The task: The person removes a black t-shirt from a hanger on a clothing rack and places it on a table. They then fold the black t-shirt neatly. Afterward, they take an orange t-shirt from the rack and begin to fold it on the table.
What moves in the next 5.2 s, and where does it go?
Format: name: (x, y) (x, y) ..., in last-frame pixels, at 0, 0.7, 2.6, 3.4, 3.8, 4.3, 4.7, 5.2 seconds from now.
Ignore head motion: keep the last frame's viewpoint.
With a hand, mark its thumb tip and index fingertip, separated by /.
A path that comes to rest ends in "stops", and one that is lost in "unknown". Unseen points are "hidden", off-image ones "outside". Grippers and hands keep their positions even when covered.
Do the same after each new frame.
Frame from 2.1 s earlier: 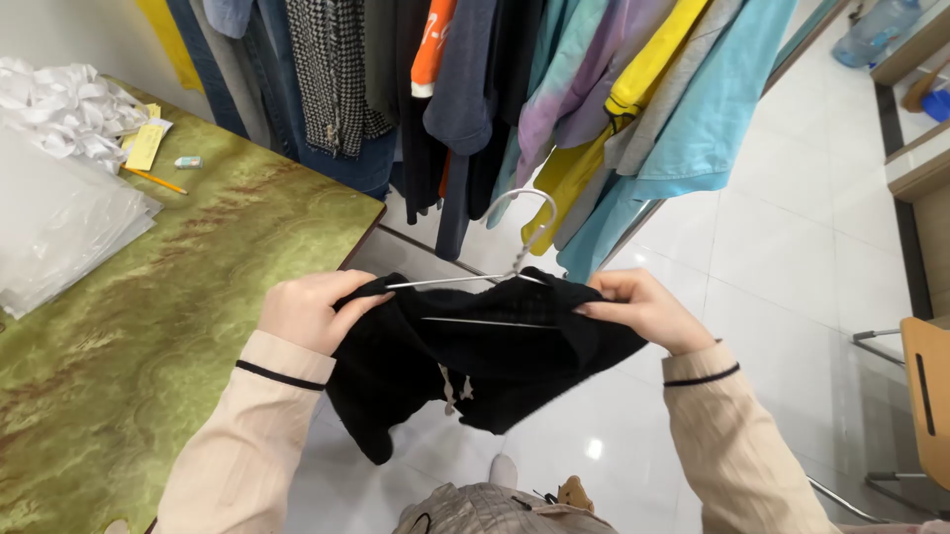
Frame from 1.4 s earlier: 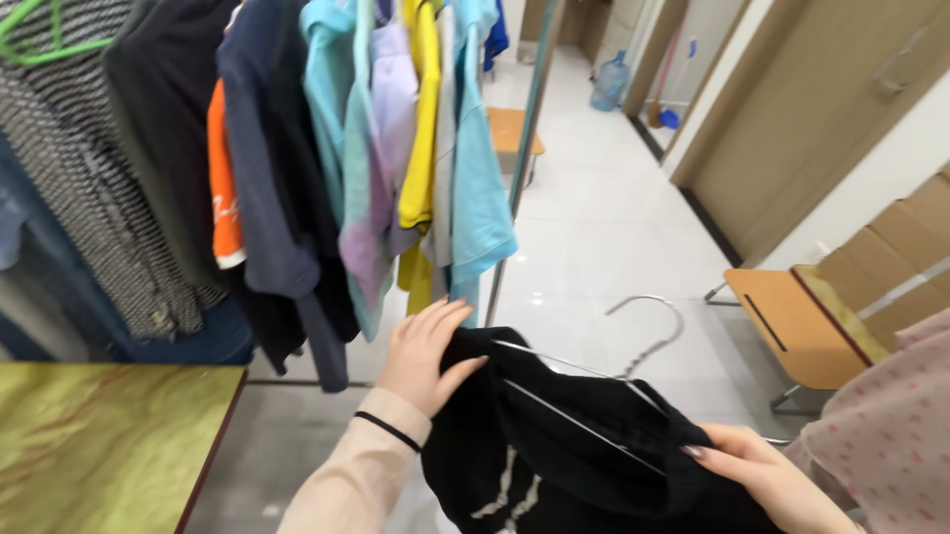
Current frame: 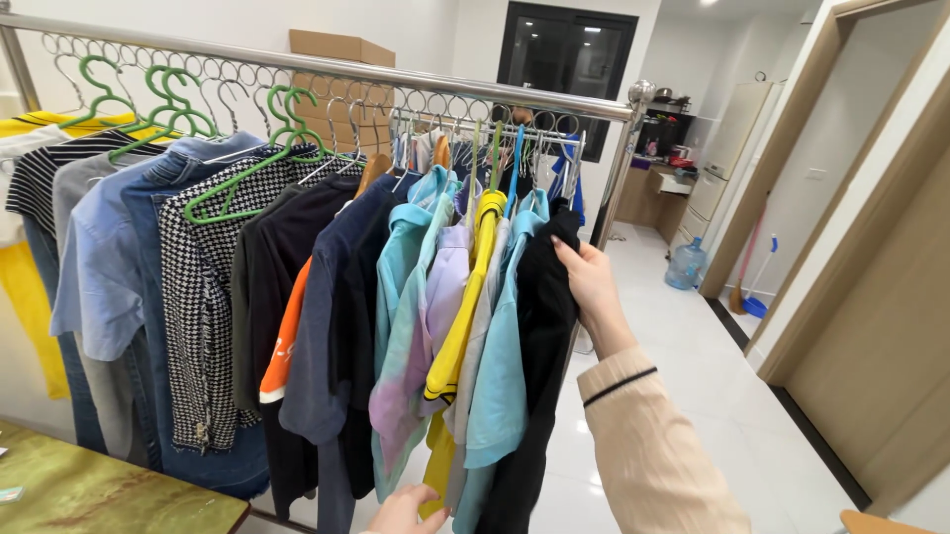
black hoodie with white drawstrings: (546, 319) (529, 317) (539, 312) (489, 520) stops
silver wire hanger: (564, 185) (558, 178) (561, 184) hidden hidden hidden hidden (528, 190)
left hand: (448, 507)/(436, 496) (438, 515)/(424, 512) unknown
right hand: (555, 240)/(552, 253) (543, 218)/(549, 238) (549, 231)/(569, 253) outside outside outside (109, 504)/(107, 483) (203, 251)/(193, 235)

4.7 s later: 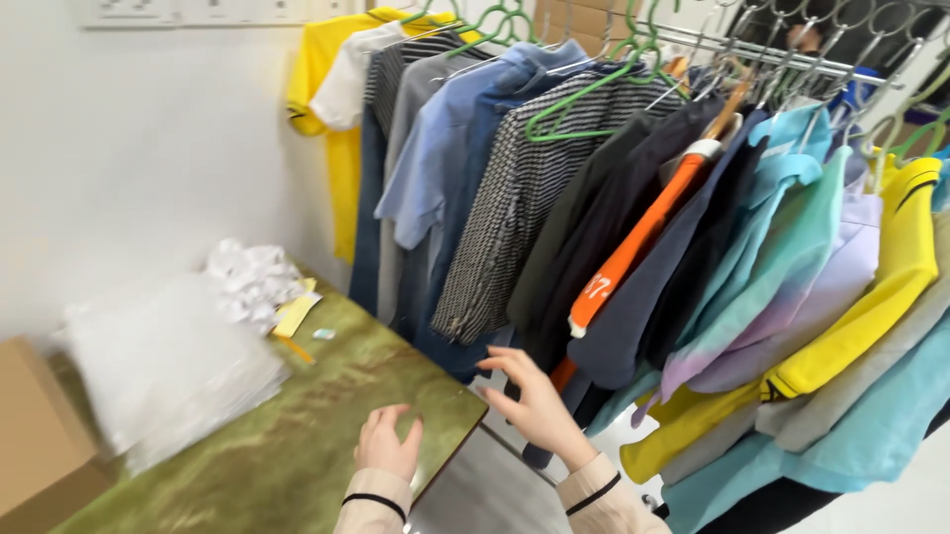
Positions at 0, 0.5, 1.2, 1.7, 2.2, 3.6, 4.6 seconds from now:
black printed t-shirt: (564, 230) (564, 230) (635, 156) (639, 140) (641, 132) (544, 344) outside
silver wire hanger: (668, 92) (668, 92) (664, 83) (663, 64) (667, 62) (569, 253) outside
left hand: (418, 421)/(409, 410) (533, 223)/(531, 218) (622, 141)/(615, 155) (618, 121)/(613, 141) (624, 117)/(614, 135) (566, 357)/(551, 368) (515, 504)/(516, 494)
right hand: (485, 389)/(479, 369) (600, 179)/(600, 161) (638, 157)/(644, 162) (637, 162)/(643, 162) (641, 170)/(647, 166) (555, 257)/(554, 268) outside

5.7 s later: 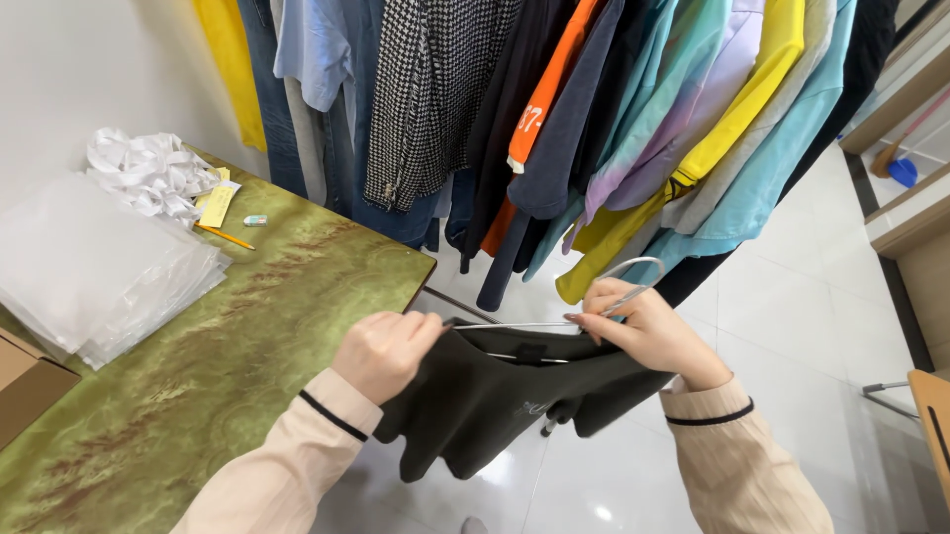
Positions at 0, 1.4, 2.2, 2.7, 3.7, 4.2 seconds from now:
black printed t-shirt: (497, 393) (434, 210) (440, 156) hidden hidden hidden
silver wire hanger: (572, 329) (513, 64) outside outside outside outside
left hand: (426, 326)/(436, 324) (437, 173)/(425, 185) (446, 136)/(435, 148) (444, 144)/(428, 154) (443, 155)/(429, 168) (450, 156)/(433, 166)
right hand: (574, 319)/(601, 344) outside outside outside outside outside

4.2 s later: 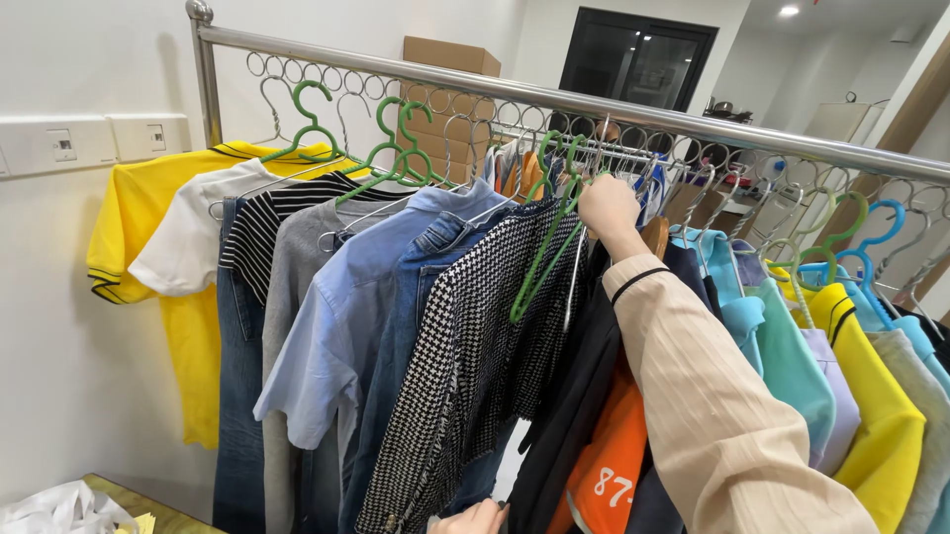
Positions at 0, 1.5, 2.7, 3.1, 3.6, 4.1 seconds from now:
silver wire hanger: (579, 252) (628, 314) hidden hidden hidden hidden
left hand: (502, 499)/(483, 520) outside unknown
right hand: (586, 188)/(594, 200) outside outside outside outside unknown

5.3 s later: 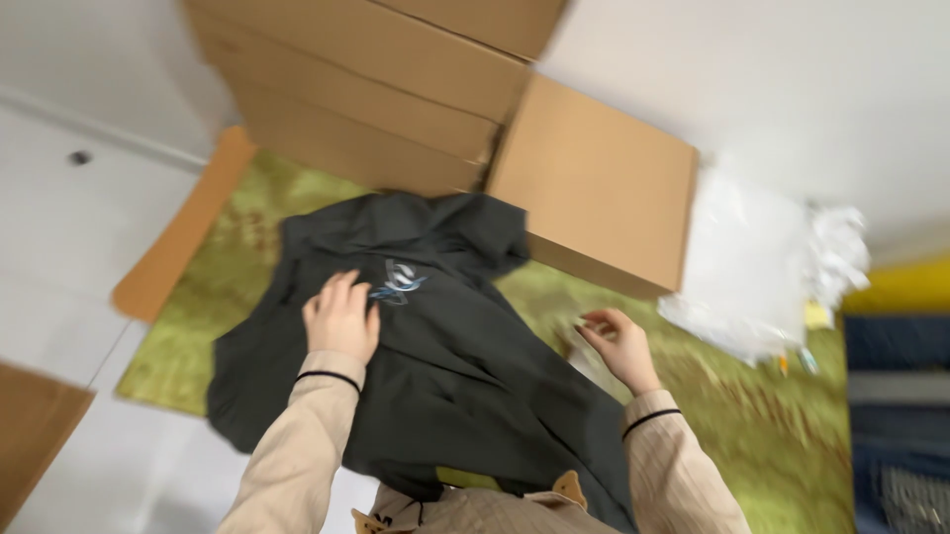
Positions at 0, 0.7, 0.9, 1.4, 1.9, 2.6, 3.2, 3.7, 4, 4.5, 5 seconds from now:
black printed t-shirt: (430, 363) (456, 365) (462, 361) (535, 328) (527, 331) (516, 342) (513, 339) (510, 346) (508, 358) (510, 356) (512, 293)
left hand: (374, 308)/(367, 287) (484, 281)/(487, 282) (479, 269)/(484, 267) (489, 194)/(486, 184) (441, 293)/(428, 263) (311, 418)/(263, 417) (324, 435)/(305, 423) (335, 471)/(326, 457) (334, 472)/(323, 468) (332, 394)/(309, 380) (387, 213)/(372, 208)
right hand: (579, 334)/(584, 320) (658, 443)/(668, 443) (674, 437)/(678, 435) (767, 284)/(775, 293) (747, 423)/(765, 424) (736, 421)/(743, 437) (537, 497)/(551, 512) (492, 513)/(501, 517) (477, 506)/(492, 525) (531, 450)/(540, 460) (595, 235)/(586, 223)

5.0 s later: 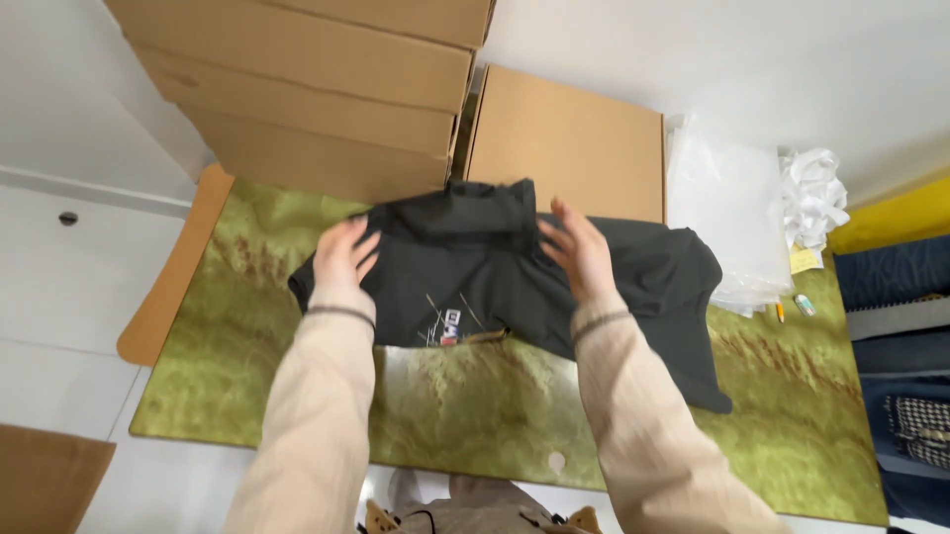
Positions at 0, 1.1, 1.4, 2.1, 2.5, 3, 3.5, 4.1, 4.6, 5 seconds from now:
black printed t-shirt: (497, 282) (495, 309) (473, 372) (483, 375) (484, 374) (517, 346) (483, 338) (487, 347) (485, 386) (478, 390)
left hand: (364, 223)/(350, 221) (290, 348)/(268, 352) (233, 411)/(186, 410) (437, 345)/(440, 318) (438, 326)/(433, 321) (383, 250)/(376, 253) (321, 319)/(282, 311) (267, 372)/(252, 374) (292, 391)/(268, 376) (326, 369)/(296, 352)
right hand: (565, 212)/(557, 203) (687, 421)/(701, 428) (691, 472)/(708, 480) (704, 470)/(716, 475) (715, 437)/(725, 436) (731, 312)/(744, 315) (683, 347)/(718, 341) (692, 377)/(704, 377) (672, 350)/(695, 342) (463, 296)/(484, 267)

